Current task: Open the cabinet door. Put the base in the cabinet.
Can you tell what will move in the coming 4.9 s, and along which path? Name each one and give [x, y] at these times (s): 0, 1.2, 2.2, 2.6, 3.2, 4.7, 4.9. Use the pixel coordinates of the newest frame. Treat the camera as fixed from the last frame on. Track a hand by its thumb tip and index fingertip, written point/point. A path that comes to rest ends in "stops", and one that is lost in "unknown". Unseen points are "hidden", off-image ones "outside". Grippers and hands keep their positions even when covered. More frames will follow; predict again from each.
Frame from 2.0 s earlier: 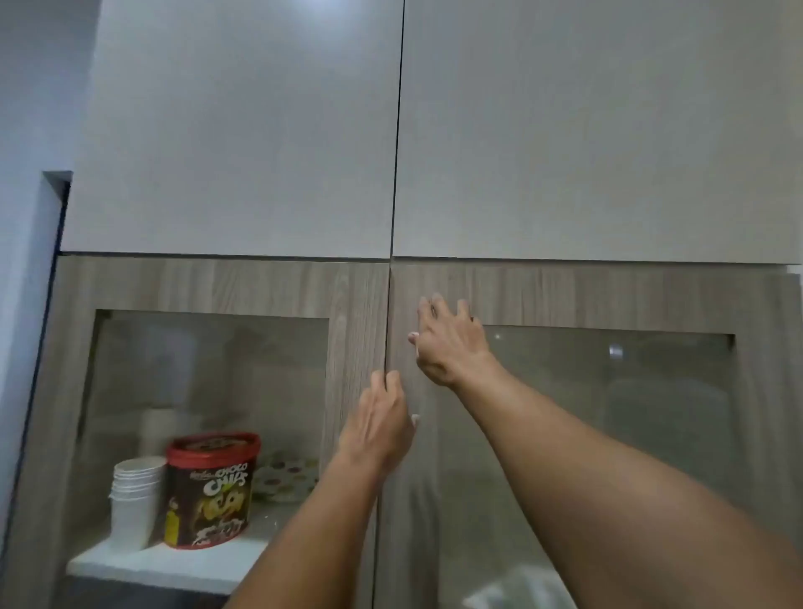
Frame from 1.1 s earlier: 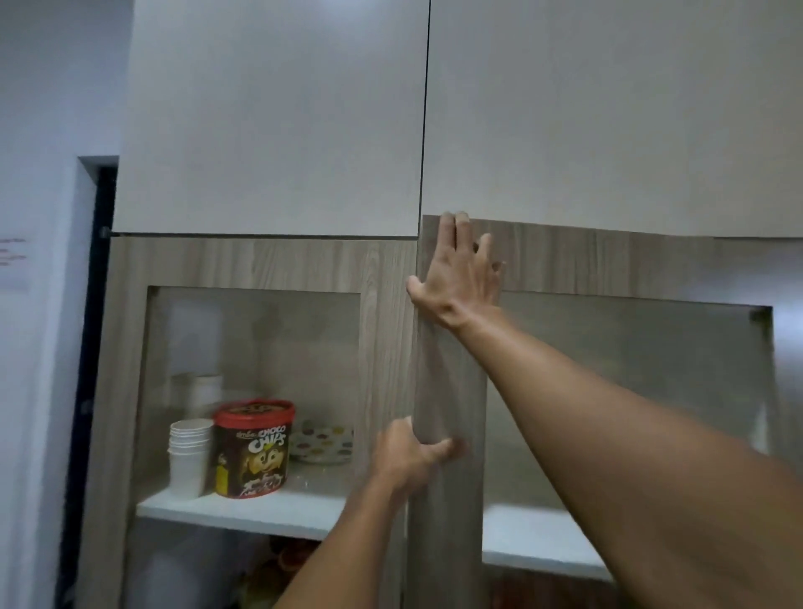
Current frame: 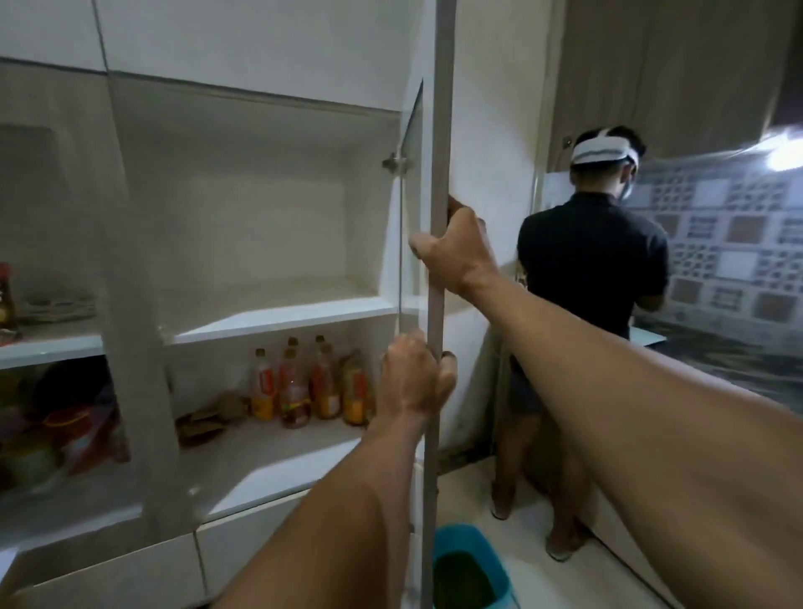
wood-framed glass cabinet door: [424, 320] [486, 323] hidden hidden hidden hidden hidden
left hand: [444, 349]/[438, 358] [591, 342]/[542, 299] outside outside outside outside outside
right hand: [414, 244]/[420, 243] [592, 224]/[590, 212] outside/[10, 378] outside outside outside outside

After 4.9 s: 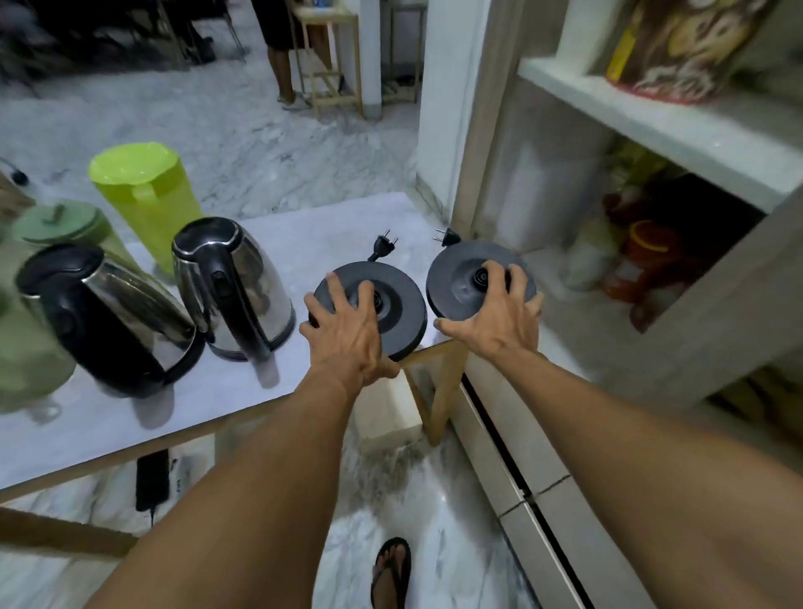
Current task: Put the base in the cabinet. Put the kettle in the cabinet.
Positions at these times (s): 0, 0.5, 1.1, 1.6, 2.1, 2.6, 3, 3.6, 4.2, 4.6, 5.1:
round black kettle base: [369, 309] [490, 222] outside hidden outside outside outside stops
round black kettle base: [481, 283] [769, 258] hidden hidden hidden hidden hidden hidden hidden hidden hidden
left hand: [398, 370]/[368, 295] [497, 334]/[507, 181] outside unknown
right hand: [437, 321]/[484, 270] [617, 312]/[795, 224] unknown

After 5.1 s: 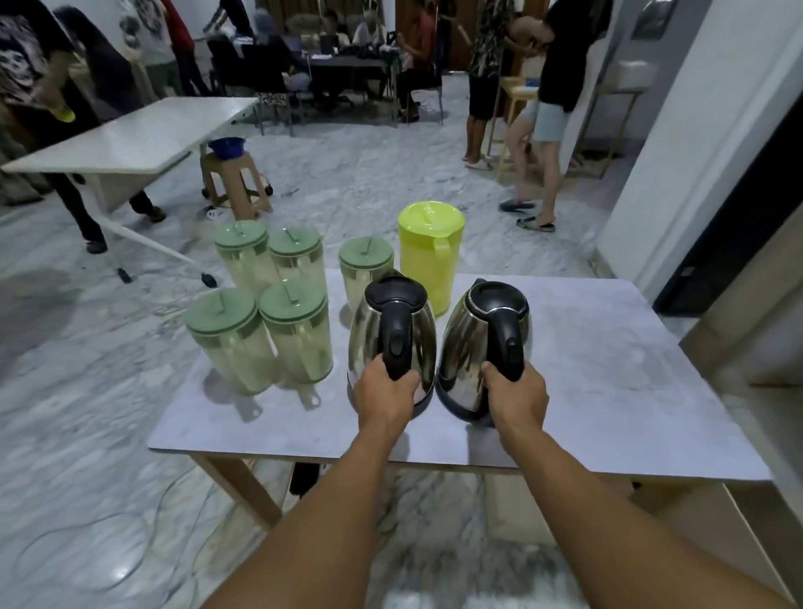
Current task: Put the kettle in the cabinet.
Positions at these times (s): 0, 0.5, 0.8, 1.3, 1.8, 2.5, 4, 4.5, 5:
steel kettle with black lid: [393, 343] [482, 339] outside hidden hidden hidden hidden hidden hidden
steel kettle with silver-rimmed lid: [484, 349] [662, 324] outside hidden hidden hidden hidden hidden hidden
left hand: [413, 374]/[409, 375] [544, 294]/[529, 311] unknown
right hand: [489, 361]/[495, 365] [749, 340]/[732, 342] unknown

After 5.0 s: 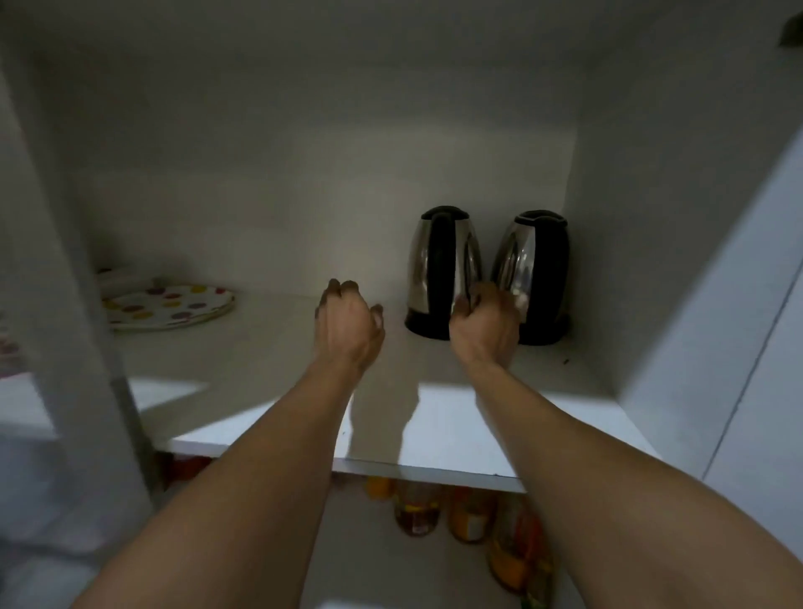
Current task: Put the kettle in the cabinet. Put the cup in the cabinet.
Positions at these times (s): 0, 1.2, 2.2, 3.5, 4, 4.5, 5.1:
clear jug with green lid: hidden hidden hidden [241, 324] [300, 273] stops
clear jug with green lid: hidden hidden hidden [354, 314] [367, 274] stops

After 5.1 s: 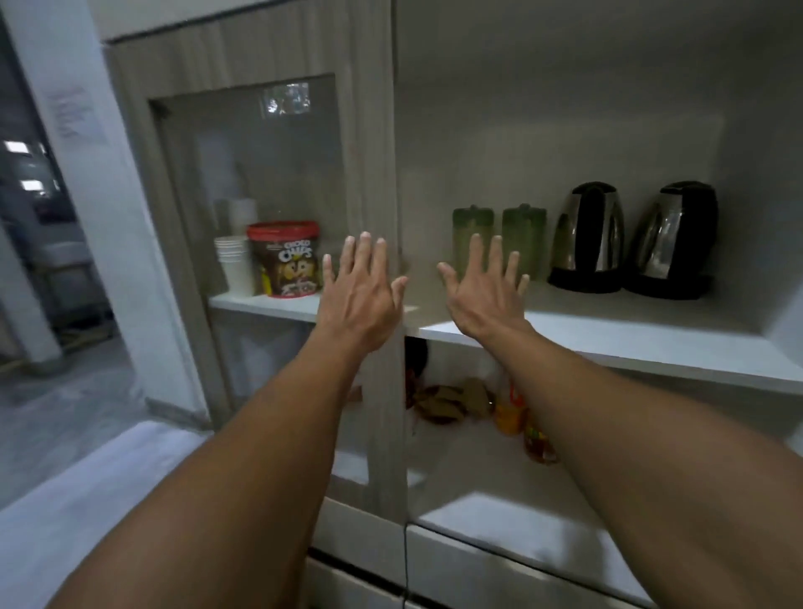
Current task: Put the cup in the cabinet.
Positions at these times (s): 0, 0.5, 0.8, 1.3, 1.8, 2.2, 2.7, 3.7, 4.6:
clear jug with green lid: outside outside outside outside outside outside [376, 282] [448, 251] [461, 242]
lime green pitcher: outside outside outside outside outside [3, 441] [508, 286] [510, 234] [539, 215]
left hand: [402, 274]/[379, 236] outside outside outside outside outside [369, 233]/[392, 268] [454, 222]/[451, 246] [365, 266]/[339, 222]
right hand: [444, 261]/[480, 234] outside outside outside outside [10, 358]/[28, 393] [534, 200]/[512, 237] [526, 189]/[526, 209] [409, 247]/[435, 211]

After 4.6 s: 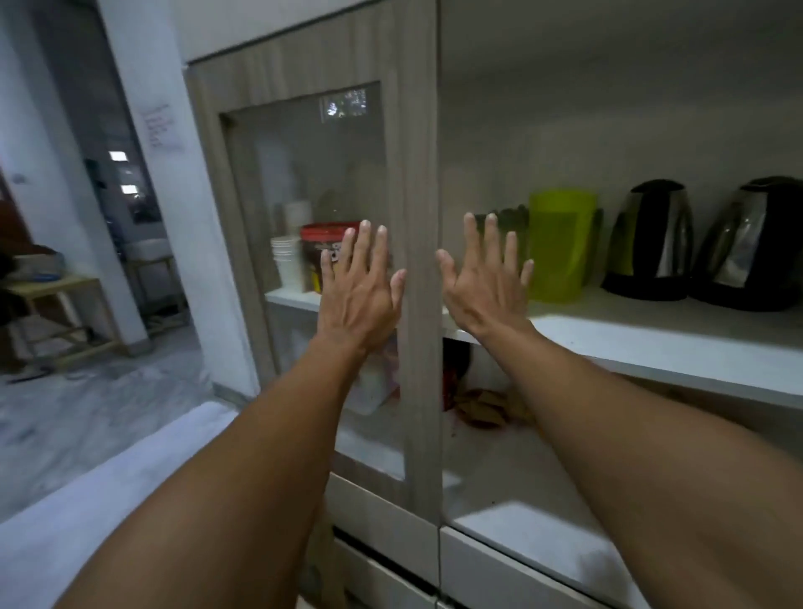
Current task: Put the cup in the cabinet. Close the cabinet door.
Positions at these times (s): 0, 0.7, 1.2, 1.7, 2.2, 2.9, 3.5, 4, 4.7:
clear jug with green lid: outside outside outside outside outside [426, 277] [621, 270] [615, 264] [615, 264]
clear jug with green lid: outside outside outside outside outside [551, 276] [735, 277] [719, 271] [719, 271]
left hand: [400, 268]/[377, 226] outside outside outside outside [414, 242]/[442, 278] [629, 236]/[635, 263] [634, 228]/[632, 269] outside
right hand: [445, 250]/[473, 213] outside outside outside outside [559, 238]/[534, 272] [752, 237]/[726, 265] [751, 236]/[761, 271] outside

